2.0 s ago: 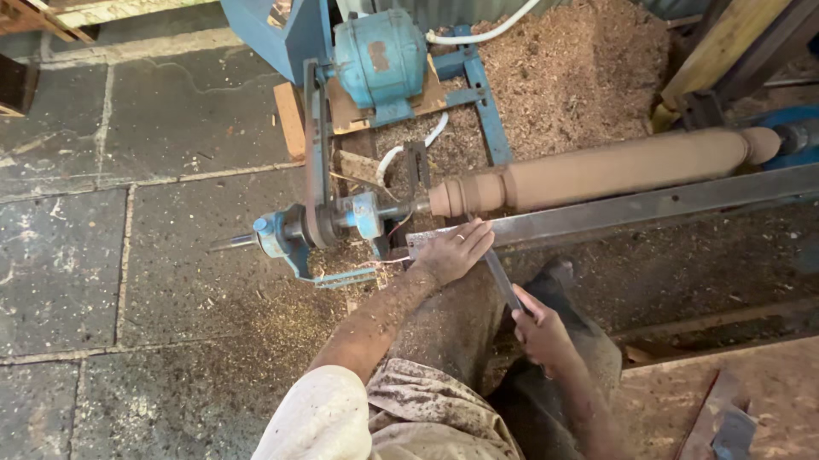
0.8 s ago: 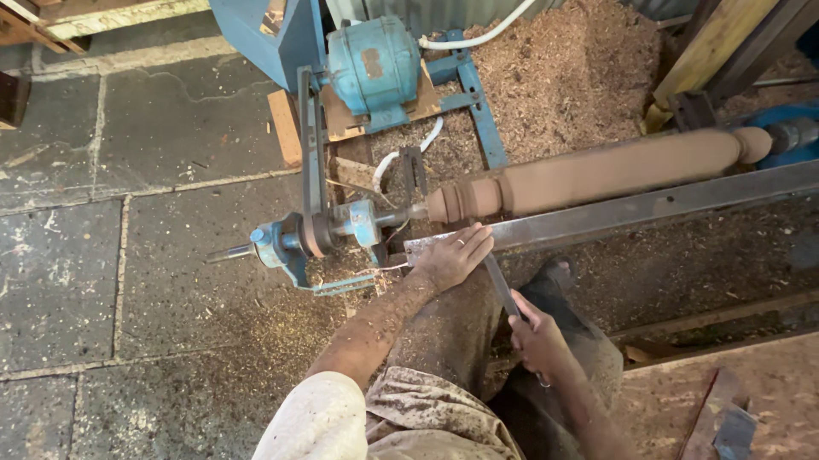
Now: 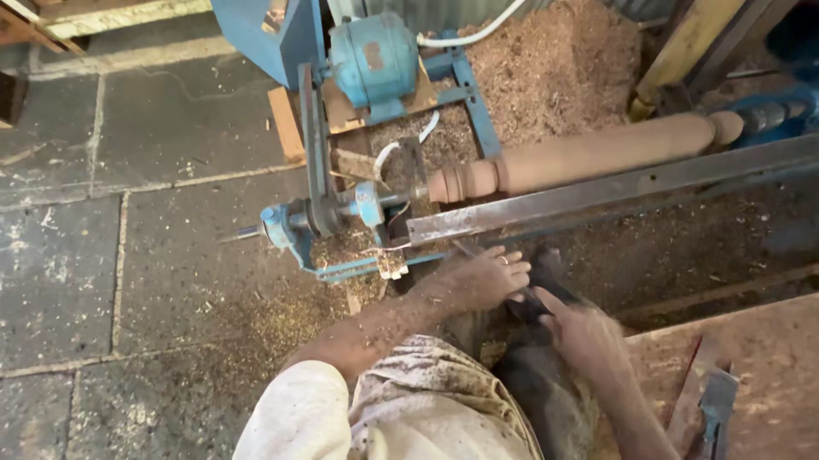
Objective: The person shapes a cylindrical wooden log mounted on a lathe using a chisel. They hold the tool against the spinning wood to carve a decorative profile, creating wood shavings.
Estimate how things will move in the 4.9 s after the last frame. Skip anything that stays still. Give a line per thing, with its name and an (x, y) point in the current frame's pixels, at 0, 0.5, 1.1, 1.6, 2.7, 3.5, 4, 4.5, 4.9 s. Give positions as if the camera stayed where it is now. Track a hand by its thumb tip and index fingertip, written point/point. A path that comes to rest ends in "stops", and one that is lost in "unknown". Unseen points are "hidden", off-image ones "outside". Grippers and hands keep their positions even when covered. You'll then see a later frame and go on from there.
flat steel chisel: (518, 291) (496, 280) (486, 279) (494, 274) (505, 265) (502, 267) (500, 271) (483, 275) (488, 276)
left hand: (517, 304)/(518, 285) (478, 282)/(476, 264) (474, 247)/(497, 231) (474, 245)/(494, 227) (475, 242)/(491, 221) (474, 242)/(486, 223) stops
right hand: (548, 326)/(543, 294) (499, 321)/(495, 327) (483, 306)/(490, 281) (494, 302)/(497, 276) (515, 292)/(512, 266) (509, 294)/(507, 269) (503, 295)/(501, 271) (479, 301)/(486, 279) (484, 303)/(491, 278)

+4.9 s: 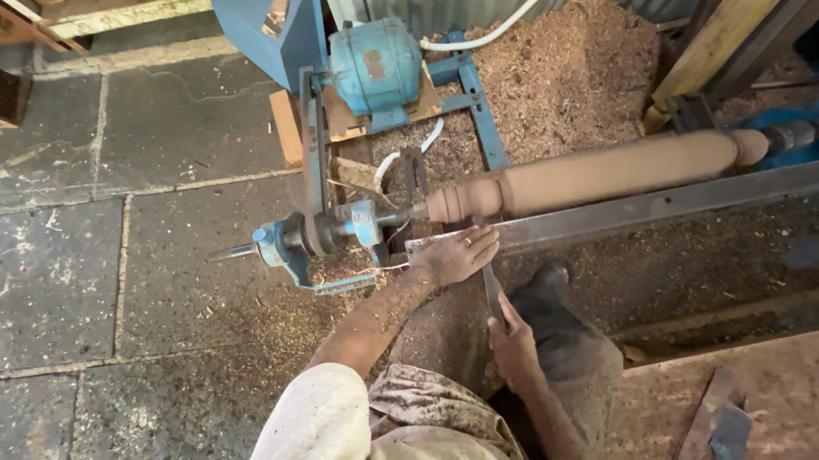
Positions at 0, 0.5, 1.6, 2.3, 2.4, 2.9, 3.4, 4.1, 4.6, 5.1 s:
flat steel chisel: (493, 294) (501, 290) (493, 295) (504, 289) (506, 290) (509, 284) (507, 287) (498, 289) (492, 292) (487, 291)
right hand: (489, 322)/(497, 295) (506, 317)/(505, 289) (488, 323)/(497, 298) (508, 316)/(508, 287) (510, 317)/(510, 289) (517, 316)/(516, 288) (515, 317)/(515, 289) (501, 325)/(504, 298) (490, 327)/(498, 302) (483, 322)/(489, 298)

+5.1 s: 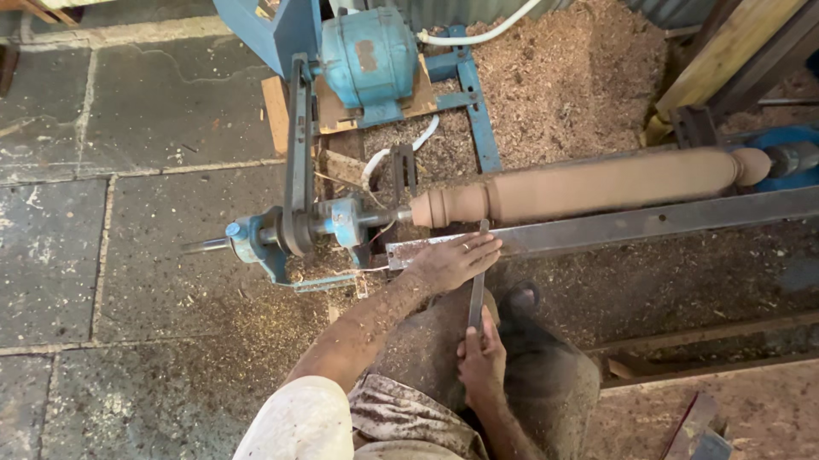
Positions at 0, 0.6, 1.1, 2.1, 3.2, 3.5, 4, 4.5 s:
flat steel chisel: (476, 299) (485, 297) (493, 299) (498, 295) (506, 286) (512, 283) (515, 277) (489, 298)
left hand: (474, 269)/(495, 252) (472, 268)/(488, 252) (470, 267)/(489, 249) (472, 267)/(489, 248) (471, 267)/(486, 243) (470, 266)/(486, 242) (469, 264)/(485, 243) (461, 267)/(472, 256)
right hand: (469, 331)/(478, 305) (487, 333)/(491, 306) (498, 330)/(500, 305) (507, 323)/(504, 294) (522, 314)/(516, 287) (530, 308)/(525, 280) (536, 302)/(529, 278) (495, 329)/(497, 298)

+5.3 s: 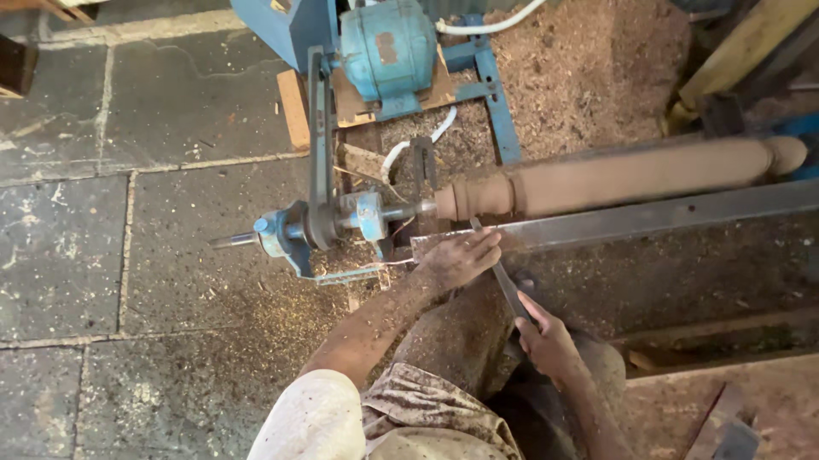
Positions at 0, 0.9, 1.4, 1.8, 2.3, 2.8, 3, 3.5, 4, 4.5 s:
flat steel chisel: (511, 294) (511, 282) (510, 282) (505, 286) (492, 291) (481, 294) (480, 295) (511, 286) (582, 321) outside
left hand: (483, 261)/(492, 248) (483, 260)/(492, 246) (483, 259)/(490, 248) (481, 261)/(491, 249) (481, 263)/(487, 250) (481, 263)/(487, 250) (480, 264)/(490, 250) (476, 263)/(496, 243) (452, 268)/(462, 244) (382, 325)/(391, 296)
right hand: (515, 320)/(513, 290) (517, 324)/(514, 298) (513, 326)/(512, 299) (507, 325)/(510, 298) (491, 325)/(500, 300) (475, 327)/(489, 304) (472, 324)/(485, 300) (523, 318)/(522, 293) (571, 369)/(585, 347) outside

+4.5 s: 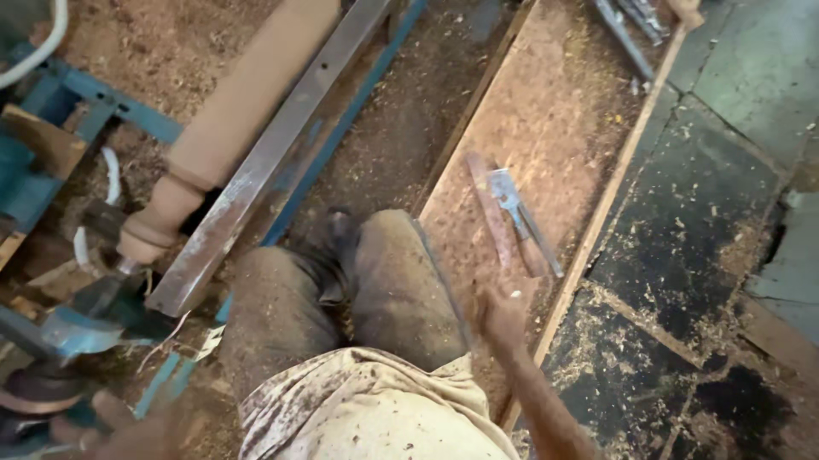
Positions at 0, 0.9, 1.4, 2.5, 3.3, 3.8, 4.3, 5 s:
flat steel chisel: (496, 236) (477, 194) stops
narrow steel chisel: (540, 240) (499, 240) (557, 256) (275, 256) (263, 252) (260, 251) (253, 260) (250, 271)
left hand: (192, 405)/(180, 372) (273, 355)/(257, 327) (299, 327)/(286, 301) (226, 308)/(211, 287) (242, 239)/(242, 204) (239, 237)/(239, 203) (235, 238)/(232, 207) (233, 246)/(230, 215)
right hand: (485, 292)/(485, 290) (500, 240)/(498, 244) (573, 231)/(559, 226) (290, 282)/(296, 287) (277, 269)/(275, 243) (270, 269)/(266, 241) (262, 277)/(268, 246) (258, 280)/(259, 256)

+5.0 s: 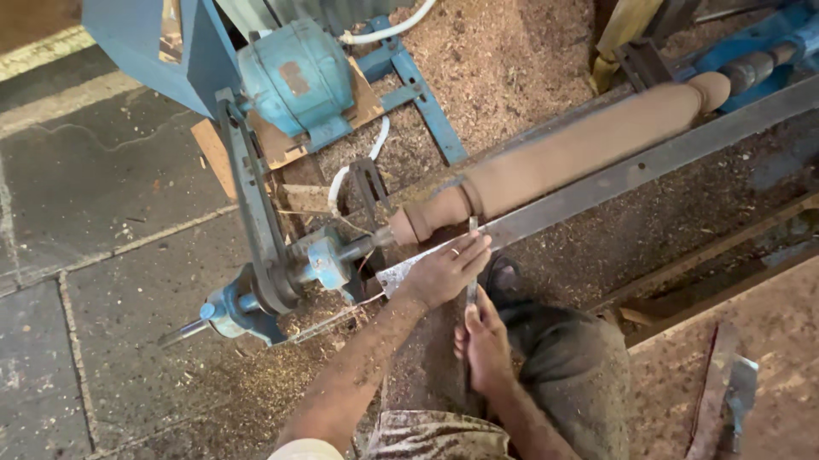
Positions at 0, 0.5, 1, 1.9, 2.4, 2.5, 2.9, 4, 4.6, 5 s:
narrow steel chisel: (471, 299) (472, 297) (470, 291) (479, 290) (496, 288) (498, 288) (508, 278) (471, 295) (489, 294) (519, 255)
left hand: (471, 269)/(488, 247) (475, 272)/(493, 251) (478, 266)/(492, 241) (483, 266)/(497, 244) (482, 268)/(498, 244) (482, 267)/(499, 245) (480, 264)/(503, 241) (474, 270)/(491, 249) (474, 268)/(497, 252) (477, 270)/(510, 236)
right hand: (466, 307)/(472, 284) (469, 303)/(460, 306) (459, 300)/(473, 279) (470, 299)/(474, 278) (495, 303)/(492, 280) (496, 301)/(493, 278) (512, 295)/(504, 273) (458, 303)/(475, 281) (479, 305)/(476, 293) (531, 269)/(519, 252)

